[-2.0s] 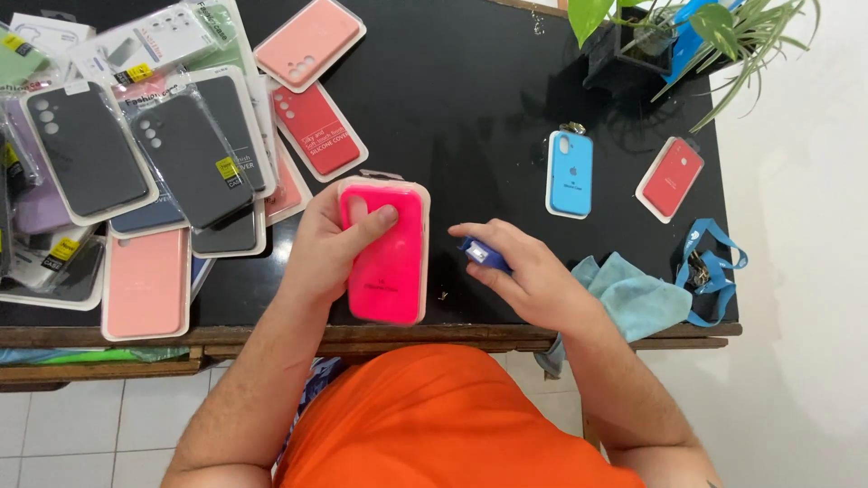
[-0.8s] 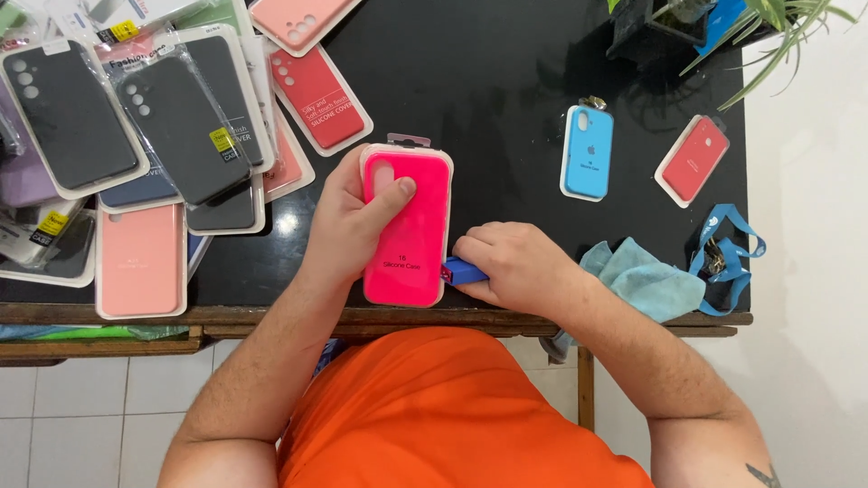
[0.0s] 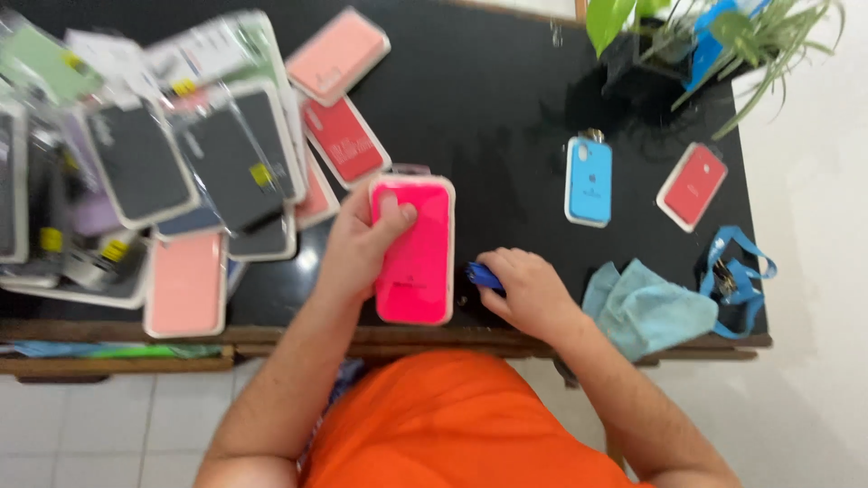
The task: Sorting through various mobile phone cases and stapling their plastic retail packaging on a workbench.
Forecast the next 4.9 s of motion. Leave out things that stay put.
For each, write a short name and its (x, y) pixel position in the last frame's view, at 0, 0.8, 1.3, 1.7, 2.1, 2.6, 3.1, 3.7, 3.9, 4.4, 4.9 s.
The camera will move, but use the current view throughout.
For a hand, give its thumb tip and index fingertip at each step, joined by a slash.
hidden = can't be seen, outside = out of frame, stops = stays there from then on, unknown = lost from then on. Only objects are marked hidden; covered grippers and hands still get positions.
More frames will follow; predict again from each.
hot pink phone case in packaging: (414, 249) (403, 312) (393, 373) (278, 454) outside outside outside hidden outside outside hidden
blue stapler: (486, 278) (481, 264) (496, 258) stops
left hand: (414, 210)/(409, 191) (397, 302)/(397, 291) (376, 415)/(359, 382) outside outside outside outside unknown
right hand: (478, 287)/(477, 263) (465, 283)/(458, 244) (425, 383)/(411, 364) (290, 480)/(267, 453) outside outside outside unknown

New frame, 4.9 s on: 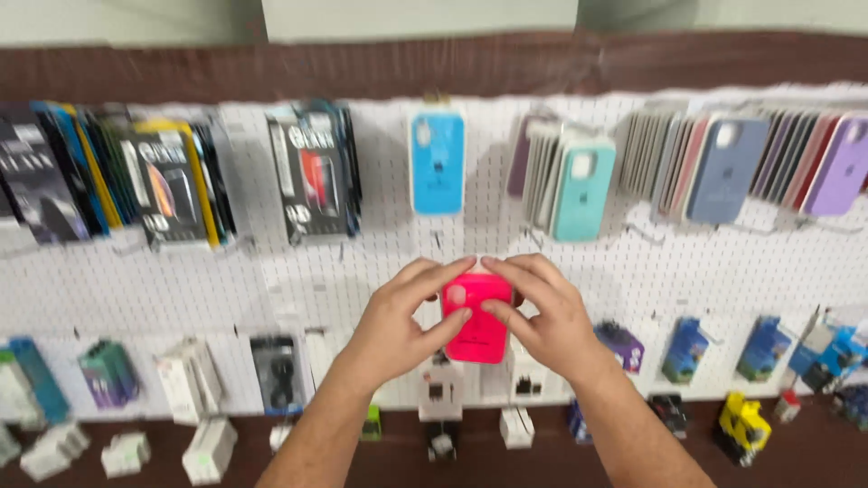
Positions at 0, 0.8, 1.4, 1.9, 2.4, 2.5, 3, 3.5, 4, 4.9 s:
hot pink phone case in packaging: (477, 316) (438, 163) (436, 167) (453, 185) hidden hidden hidden hidden hidden hidden
left hand: (467, 313)/(472, 263) (428, 135)/(430, 87) (420, 171)/(401, 127) outside outside outside outside outside unknown
right hand: (484, 299)/(485, 262) (443, 125)/(443, 87) (450, 180)/(471, 134) (427, 477)/(423, 456) outside outside outside outside outside unknown

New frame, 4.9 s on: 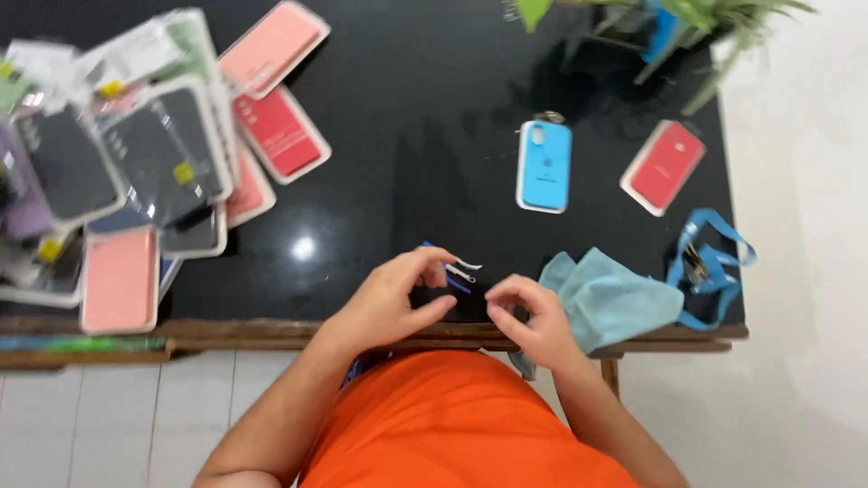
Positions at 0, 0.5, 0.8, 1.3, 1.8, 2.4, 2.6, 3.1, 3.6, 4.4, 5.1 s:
blue stapler: (452, 270) (442, 265) (431, 266) (385, 256) stops
red silicone cover in white packaging: (281, 131) (281, 131) (281, 131) (281, 131) (280, 132) (329, 217) (332, 216) (334, 218) (338, 216) (408, 177) (417, 184)
left hand: (450, 304)/(453, 261) (442, 284)/(440, 253) (382, 252)/(372, 212) (349, 251)/(332, 201) (357, 228)/(327, 167) (353, 280)/(332, 239) (346, 275)/(326, 227) (342, 279)/(327, 227) (343, 272)/(326, 224) (403, 239)/(398, 183) (406, 243)/(396, 188)
right hand: (489, 308)/(488, 298) (451, 294)/(446, 288) (429, 290)/(423, 281) (376, 277)/(376, 241) (363, 280)/(361, 248) (359, 275)/(354, 247) (359, 281)/(354, 238) (363, 284)/(357, 244) (375, 274)/(370, 237) (415, 240)/(436, 194) (425, 243)/(438, 202)

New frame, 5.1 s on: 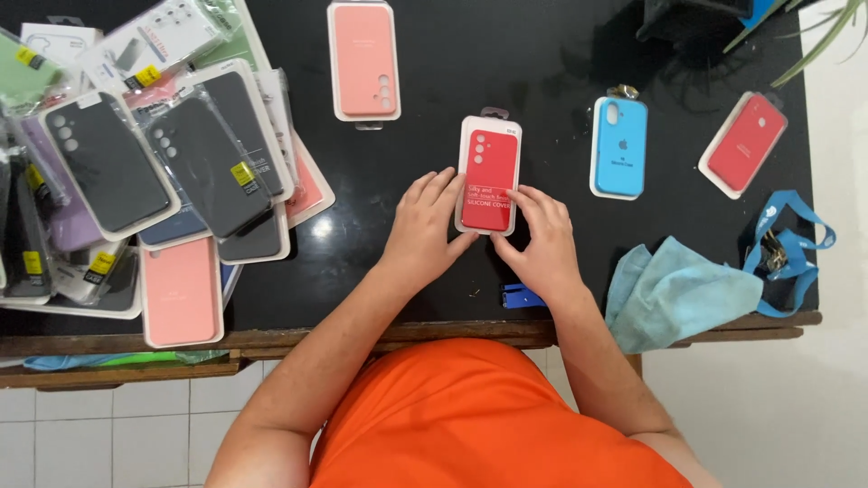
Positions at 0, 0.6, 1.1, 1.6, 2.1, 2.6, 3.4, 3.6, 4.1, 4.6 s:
dark gray silicone cover in white packaging: (251, 126) (251, 126) (251, 126) (262, 128) (408, 227) (388, 233) stops
clear phone case with white insert in plastic bag: (277, 115) (277, 115) (277, 115) (277, 115) (277, 115) (277, 115) (276, 128) (254, 88) (425, 188) (431, 228)
black phone case in plastic bag with yellow label: (208, 164) (192, 166) (162, 170) (114, 192) stops
left hand: (473, 237)/(462, 178) (303, 200)/(231, 152) (274, 217)/(233, 156) (269, 179)/(255, 148) (439, 278)/(450, 259) (401, 215)/(398, 199) (302, 126)/(230, 63) (271, 109)/(254, 96) (411, 233)/(420, 225) (417, 280)/(436, 261)
right hand: (493, 237)/(507, 192) (463, 256)/(462, 228) (470, 257)/(468, 229) (471, 256)/(470, 229) (470, 250)/(463, 218) (470, 249)/(472, 217) (467, 252)/(466, 227) (469, 254)/(469, 231) (520, 227)/(493, 196) (463, 257)/(468, 206)

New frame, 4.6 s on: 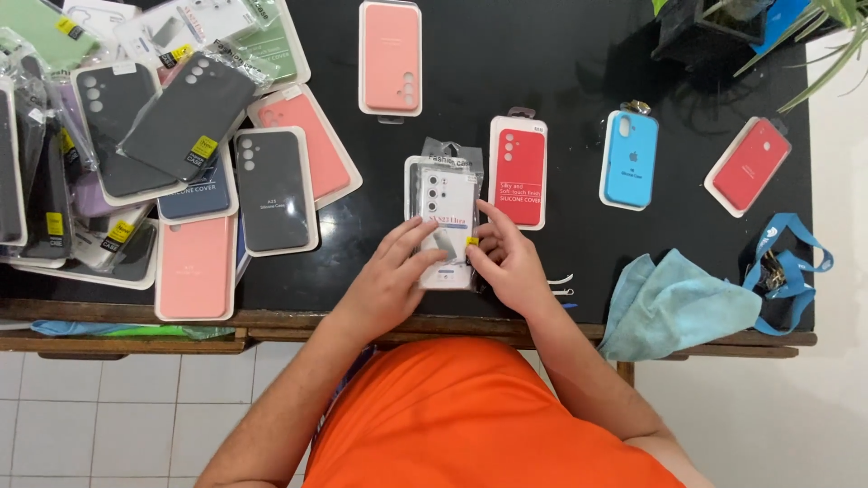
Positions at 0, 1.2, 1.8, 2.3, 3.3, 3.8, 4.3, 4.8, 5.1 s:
black silicone case in white packaging: (275, 191) (275, 191) (275, 191) (275, 191) (306, 204) (366, 223) (369, 223) (312, 270) (318, 268)
left hand: (426, 271)/(446, 252) (433, 282)/(417, 221) (433, 282)/(417, 220) (435, 283)/(416, 218) (344, 257)/(329, 210) (376, 252)/(354, 213) (363, 240)/(329, 196) (315, 290)/(275, 226) (335, 209)/(296, 160)
right hand: (471, 251)/(479, 203) (442, 281)/(460, 205) (441, 282)/(460, 205) (440, 281)/(461, 203) (448, 278)/(466, 208) stops

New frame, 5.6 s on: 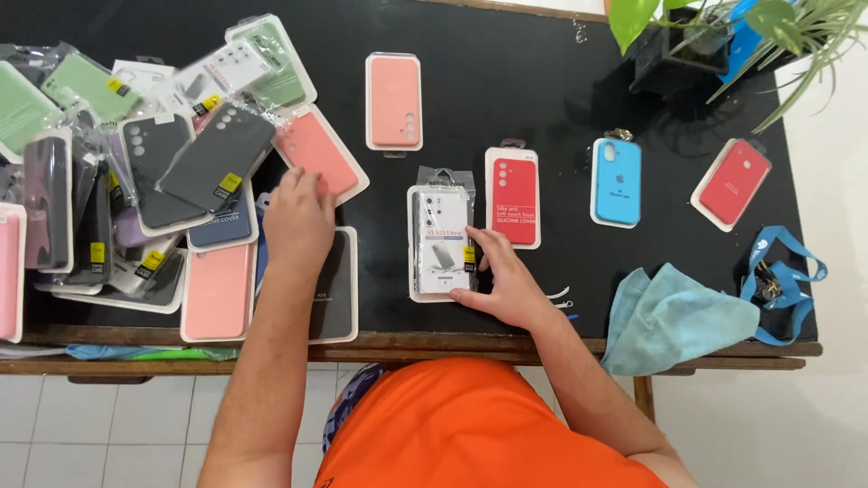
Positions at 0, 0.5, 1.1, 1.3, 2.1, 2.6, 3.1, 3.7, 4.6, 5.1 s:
dark gray silicone cover in white packaging: (414, 244) (414, 244) (414, 244) (414, 244) (414, 244) (414, 244) (414, 244) (414, 244) (451, 232) (458, 193)
clear phone case with white insert in plastic bag: (443, 235) (443, 235) (443, 235) (443, 235) (441, 236) (425, 227) (390, 216) (383, 219) (413, 225) (418, 227)
salmon pink phone case in white packaging: (319, 155) (316, 145) (453, 221) (504, 225) (518, 229) (519, 228) (570, 209) (522, 190) stops
left hand: (331, 196)/(317, 178) (354, 177)/(326, 153) (439, 280)/(440, 249) (491, 305)/(489, 265) (474, 300)/(444, 229) (457, 293)/(427, 227) (430, 284)/(389, 222) (425, 284)/(383, 225) (440, 292)/(399, 229) (451, 294)/(413, 231)
right hand: (452, 297)/(468, 229) (453, 297)/(469, 231) (501, 270)/(497, 221) (508, 261)/(513, 214) (529, 261)/(533, 221) (531, 260)/(535, 219) (584, 239)/(603, 201) (537, 224)/(561, 192) (441, 302)/(440, 252) (463, 253)/(459, 223)

